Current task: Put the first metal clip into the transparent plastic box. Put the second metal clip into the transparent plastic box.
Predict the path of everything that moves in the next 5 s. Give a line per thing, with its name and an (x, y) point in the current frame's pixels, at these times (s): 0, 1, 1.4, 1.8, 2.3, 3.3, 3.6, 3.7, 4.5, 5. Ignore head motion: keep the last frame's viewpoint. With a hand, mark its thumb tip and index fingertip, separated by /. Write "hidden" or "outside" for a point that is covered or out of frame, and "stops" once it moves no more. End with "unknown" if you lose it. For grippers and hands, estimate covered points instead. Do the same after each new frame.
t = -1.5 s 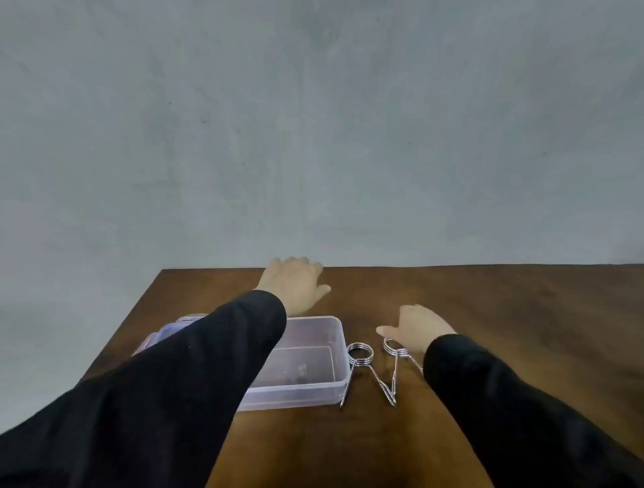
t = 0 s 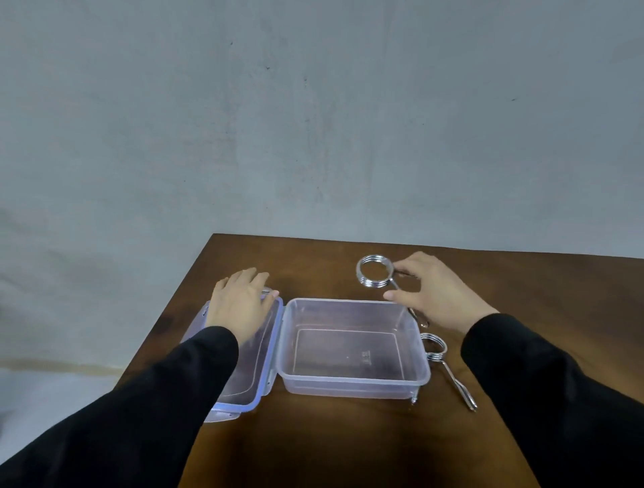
metal spring clip: (390, 285) (321, 357) stops
metal spring clip: (439, 363) (439, 363) (439, 363) (439, 363) (436, 362) (394, 288) (323, 339) (319, 344) (320, 353) (321, 351)
left hand: (271, 292)/(262, 279) (263, 327)/(256, 313) stops
right hand: (385, 294)/(386, 274) (317, 368)/(313, 346) (341, 317)/(343, 298) (432, 334)/(447, 328) (421, 362)/(445, 369) (388, 293)/(391, 273) (317, 343)/(314, 319) (312, 348)/(309, 327) (311, 357)/(308, 335) (310, 360)/(311, 336)

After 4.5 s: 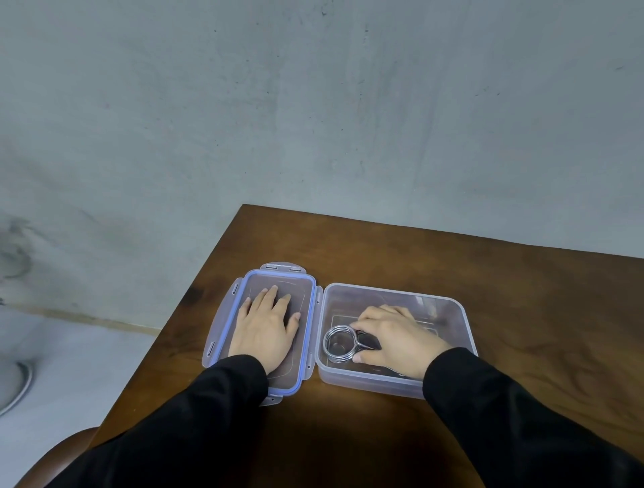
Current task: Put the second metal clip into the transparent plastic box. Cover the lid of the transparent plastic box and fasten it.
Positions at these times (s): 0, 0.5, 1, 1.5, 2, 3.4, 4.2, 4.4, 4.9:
clear plastic lid with blue rim: (265, 331) (265, 331) (265, 331) (265, 331) (248, 309) (394, 336) (393, 339) stops
left hand: (295, 310)/(287, 294) (296, 310)/(288, 294) (296, 310)/(288, 294) (278, 409)/(275, 384) (222, 342)/(230, 326) (319, 299)/(313, 324) (332, 316)/(326, 295) (332, 317)/(338, 299) (380, 291)/(377, 281)
right hand: (351, 349)/(347, 323) (350, 351)/(349, 325) (351, 345)/(352, 309) (341, 344)/(332, 335) (345, 334)/(338, 310) (480, 327)/(473, 326) (463, 337)/(456, 322) (464, 337)/(453, 323) (417, 301)/(414, 287)

